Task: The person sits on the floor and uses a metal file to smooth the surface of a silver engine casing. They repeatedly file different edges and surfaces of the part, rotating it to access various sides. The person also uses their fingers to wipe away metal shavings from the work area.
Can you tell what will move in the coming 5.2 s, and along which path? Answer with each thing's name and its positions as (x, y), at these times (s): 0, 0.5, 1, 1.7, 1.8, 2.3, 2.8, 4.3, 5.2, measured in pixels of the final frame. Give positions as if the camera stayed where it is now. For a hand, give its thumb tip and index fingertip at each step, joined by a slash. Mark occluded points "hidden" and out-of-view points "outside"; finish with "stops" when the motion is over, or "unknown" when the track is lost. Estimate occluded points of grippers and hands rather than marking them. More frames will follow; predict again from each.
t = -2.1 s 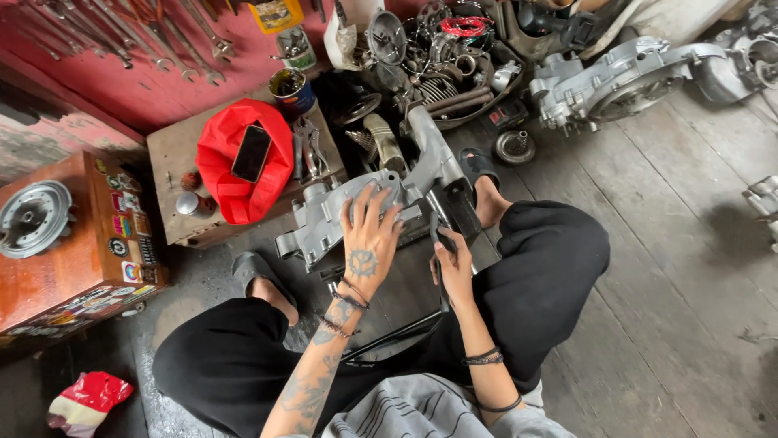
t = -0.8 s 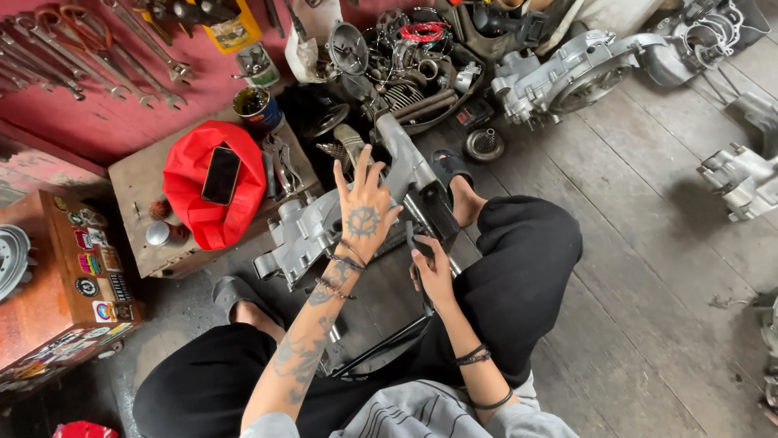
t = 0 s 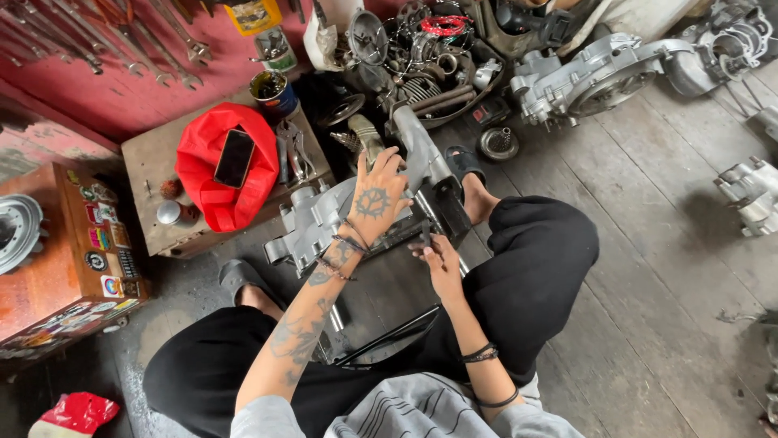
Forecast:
metal file: (427, 237) (414, 221) (406, 232) (388, 257) (387, 254) (400, 236) (403, 243) (376, 199) (361, 187)
left hand: (412, 198)/(402, 187) (378, 219)/(368, 180) (362, 234)/(359, 186) (383, 249)/(382, 233) (382, 244)/(379, 236) (372, 236)/(340, 179) (364, 230)/(348, 207) (359, 227)/(369, 215) (348, 216)/(358, 205)
right hand: (427, 246)/(423, 233) (415, 211)/(408, 217) (405, 217)/(399, 227) (379, 251)/(372, 256) (377, 250)/(370, 256) (404, 231)/(392, 238) (410, 238)/(400, 240) (548, 367)/(546, 333) (534, 351)/(545, 369)

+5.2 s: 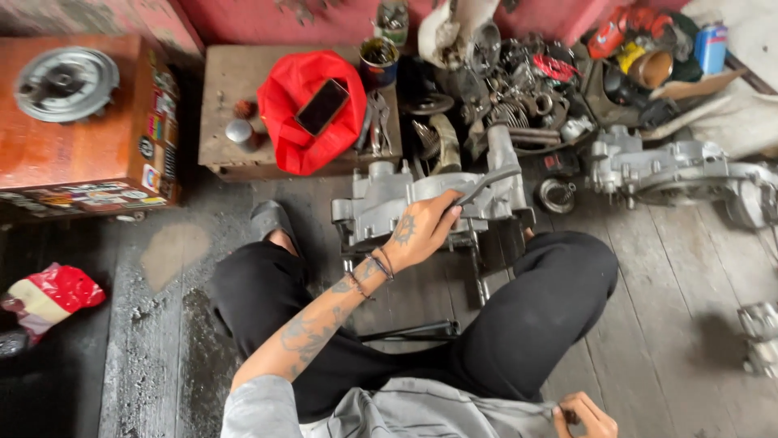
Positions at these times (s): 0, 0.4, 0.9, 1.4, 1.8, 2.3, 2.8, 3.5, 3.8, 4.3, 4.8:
metal file: (480, 186) (478, 200) (511, 231) (535, 174) (543, 184) (532, 198) (536, 192) (536, 196) (548, 172) (490, 146) (484, 171)
left hand: (458, 208)/(465, 202) (463, 220)/(469, 206) (469, 235)/(457, 199) (350, 206)/(341, 195) (351, 201)/(340, 193) (362, 190)/(342, 177) (363, 214)/(348, 201) (365, 208)/(346, 193) (388, 193)/(371, 168) (432, 239)/(432, 170) (447, 221)/(446, 170)
right hand: (555, 399)/(558, 418) (542, 327)/(540, 335) (495, 222)/(490, 236) (516, 191)/(509, 183) (531, 199)/(525, 198) (526, 215)/(520, 218) (525, 204)/(520, 199) (525, 210)/(519, 206) (537, 184)/(529, 175) (499, 153)/(496, 142) (454, 184)/(483, 173)

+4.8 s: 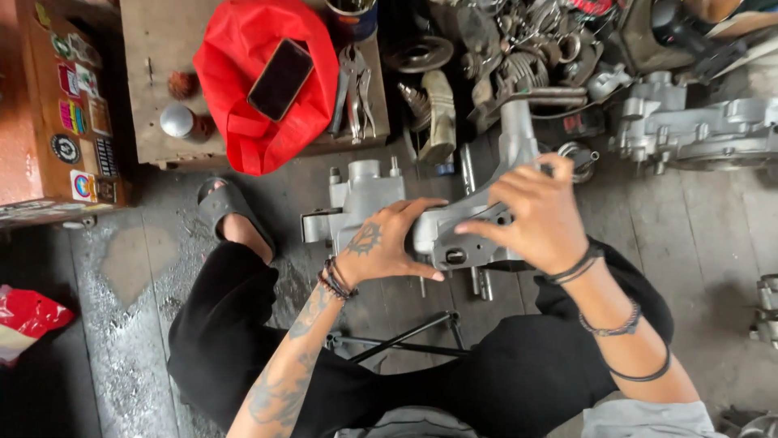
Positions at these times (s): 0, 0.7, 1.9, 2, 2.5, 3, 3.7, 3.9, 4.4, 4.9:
metal file: (498, 209) (502, 207) (495, 200) (489, 206) (489, 202) (463, 220) (465, 215) (473, 215) (477, 213) (482, 210)
left hand: (448, 282)/(447, 200) (446, 279)/(446, 200) (443, 286)/(442, 203) (442, 285)/(442, 205) (441, 284)/(438, 206) (444, 290)/(445, 205) (445, 264)/(444, 208) (447, 272)/(441, 205) (448, 277)/(447, 211) (447, 278)/(443, 206)
right hand: (457, 226)/(498, 210) (445, 228)/(485, 209) (471, 211)/(505, 188) (459, 219)/(496, 203) (462, 214)/(498, 199) (439, 232)/(474, 212) (440, 229)/(472, 210) (443, 229)/(472, 207) (448, 230)/(475, 204) (453, 223)/(491, 209)

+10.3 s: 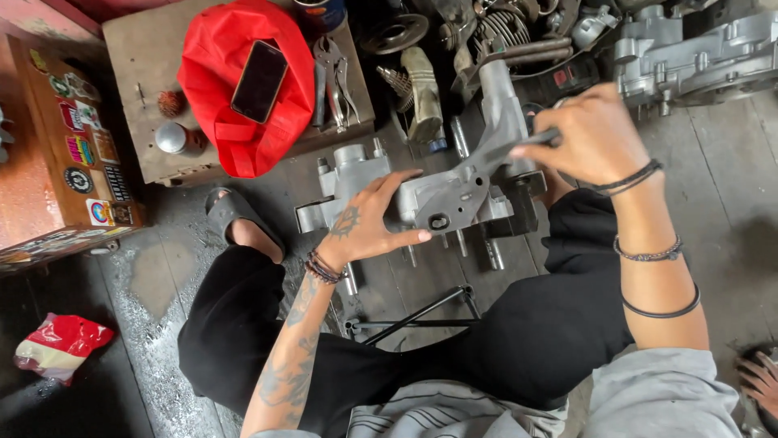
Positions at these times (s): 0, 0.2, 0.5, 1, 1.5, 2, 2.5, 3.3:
metal file: (525, 144) (535, 145) (504, 164) (510, 195) (504, 215) (501, 212) (510, 214) (498, 222)
silver engine casing: (422, 197) (421, 197) (420, 193) (419, 181) (416, 180) (415, 180) (415, 182) (408, 186)
left hand: (431, 236)/(420, 171) (432, 234)/(418, 168) (431, 234)/(418, 164) (447, 229)/(430, 168) (444, 228)/(429, 167) (445, 227)/(430, 166) (447, 229)/(429, 166) (442, 242)/(423, 165)
right hand: (509, 155)/(539, 145) (529, 155)/(544, 148) (515, 168)/(517, 151) (504, 205)/(505, 175) (499, 227)/(491, 202) (500, 220)/(493, 201) (506, 221)/(503, 197) (503, 239)/(494, 215)

